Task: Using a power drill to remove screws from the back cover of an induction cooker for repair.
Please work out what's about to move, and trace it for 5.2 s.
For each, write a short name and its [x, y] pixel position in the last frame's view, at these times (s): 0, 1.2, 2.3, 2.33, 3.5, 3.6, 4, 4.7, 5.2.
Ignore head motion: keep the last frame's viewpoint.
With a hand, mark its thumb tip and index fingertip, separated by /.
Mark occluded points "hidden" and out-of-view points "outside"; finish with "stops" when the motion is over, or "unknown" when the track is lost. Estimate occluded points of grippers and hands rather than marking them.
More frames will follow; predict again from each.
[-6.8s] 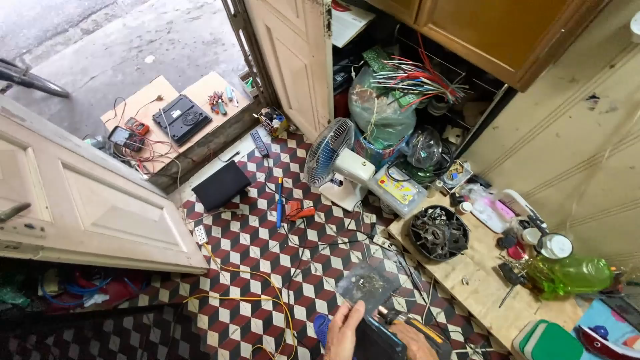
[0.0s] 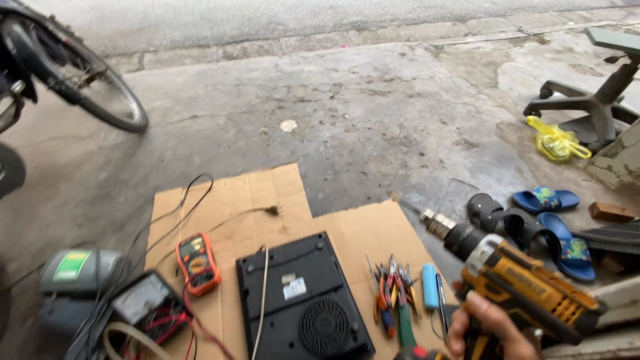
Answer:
yellow and black cordless drill: [520, 288] [407, 346] [391, 340] [391, 339] [381, 337] [379, 336] [383, 335] [382, 339] outside
left hand: [391, 346]/[381, 356] outside outside outside outside outside outside outside outside
right hand: [474, 297]/[456, 287] outside outside outside/[394, 359] outside/[375, 348] outside/[377, 359] outside/[377, 356] outside outside

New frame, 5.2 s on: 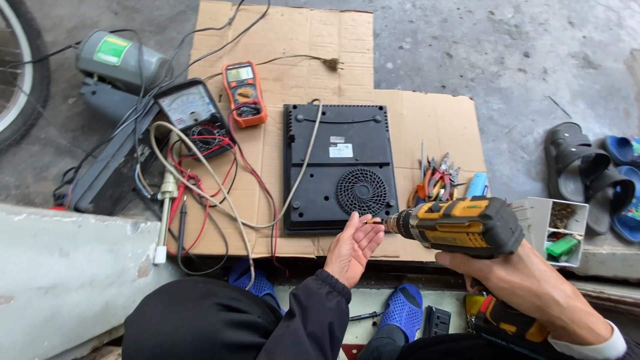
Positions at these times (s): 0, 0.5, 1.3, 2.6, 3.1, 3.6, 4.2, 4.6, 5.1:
yellow and black cordless drill: [466, 230] [393, 217] [326, 200] [317, 204] [324, 202] [329, 202] [324, 205] stops
left hand: [355, 214]/[371, 216] [308, 225]/[318, 226] [300, 232]/[300, 230] [296, 228]/[294, 227] stops
right hand: [440, 253]/[435, 243] [372, 248]/[373, 210] [305, 225]/[317, 218] [313, 233]/[324, 210] [318, 234]/[331, 216] [320, 231]/[332, 217] [318, 232]/[332, 218] [317, 232]/[330, 216] [318, 228]/[327, 214]

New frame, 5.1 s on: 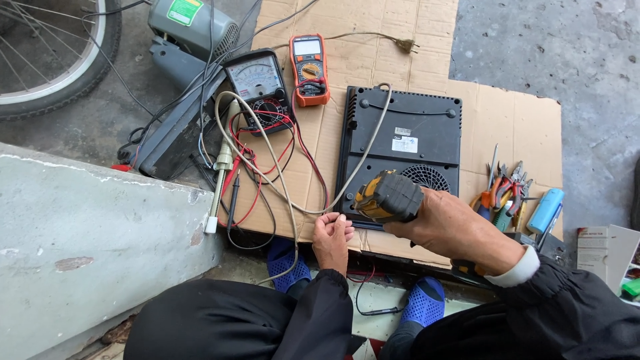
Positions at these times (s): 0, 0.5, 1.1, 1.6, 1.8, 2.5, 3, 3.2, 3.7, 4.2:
yellow and black cordless drill: [388, 198] [401, 199] [395, 195] [382, 201] [380, 203] [384, 198] [390, 203] [409, 206] [438, 228] [585, 164]
left hand: [342, 217]/[338, 217] [343, 216]/[339, 217] [341, 215]/[338, 215] [343, 217]/[338, 217] [344, 217]/[338, 216] [353, 213]/[346, 209] [355, 213]/[347, 206] [349, 210]/[348, 205] [351, 206]/[354, 201] [333, 148]/[331, 156]
right hand: [381, 227]/[390, 212] [392, 229]/[400, 215] [382, 222]/[392, 211] [379, 230]/[382, 200] [382, 231]/[383, 202] [375, 230]/[384, 210] [382, 235]/[392, 216] [389, 235]/[394, 217] [418, 262]/[412, 231] [537, 177]/[537, 156]

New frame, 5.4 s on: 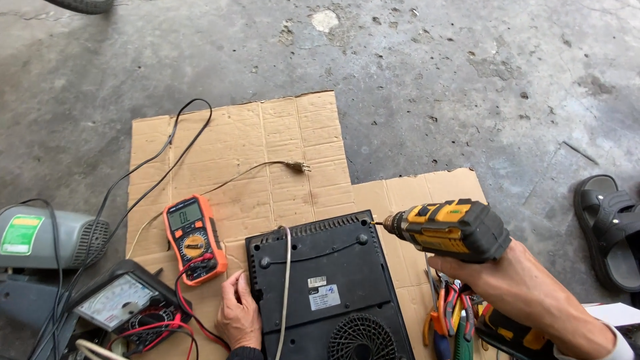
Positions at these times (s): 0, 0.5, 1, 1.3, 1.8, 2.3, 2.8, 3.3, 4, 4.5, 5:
yellow and black cordless drill: [455, 234] [432, 224] [414, 208] [406, 207] [410, 208] [416, 210] [463, 235] [517, 337] [263, 261] [258, 250] [253, 244]
left hand: [241, 278]/[240, 275] [238, 271]/[237, 264] [238, 270]/[238, 263] [237, 270]/[238, 262] [240, 269]/[240, 262] [240, 271]/[240, 265] [241, 269]/[241, 263] [274, 298]/[280, 283] [261, 329]/[265, 315] [257, 335]/[264, 317] [258, 336]/[264, 319]
right hand: [434, 259]/[425, 229] [414, 249]/[403, 225] [404, 237]/[394, 218] [399, 237]/[403, 227] [399, 238]/[390, 225] [401, 242]/[406, 239] [431, 267]/[433, 251] outside/[457, 332] [244, 302]/[259, 283] [246, 291]/[258, 270] [246, 281]/[261, 277]

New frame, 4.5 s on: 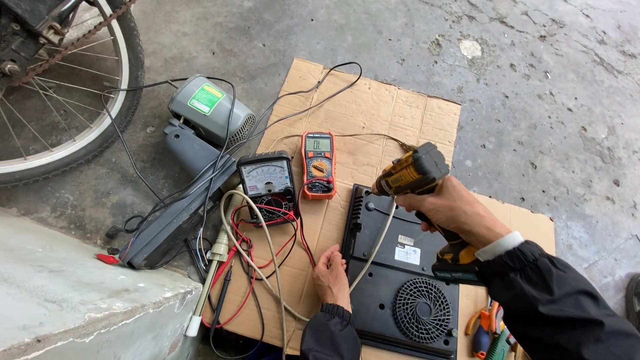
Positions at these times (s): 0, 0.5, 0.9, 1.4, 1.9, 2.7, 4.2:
yellow and black cordless drill: [415, 176] [416, 169] [411, 169] [403, 169] [404, 169] [402, 173] [408, 167]

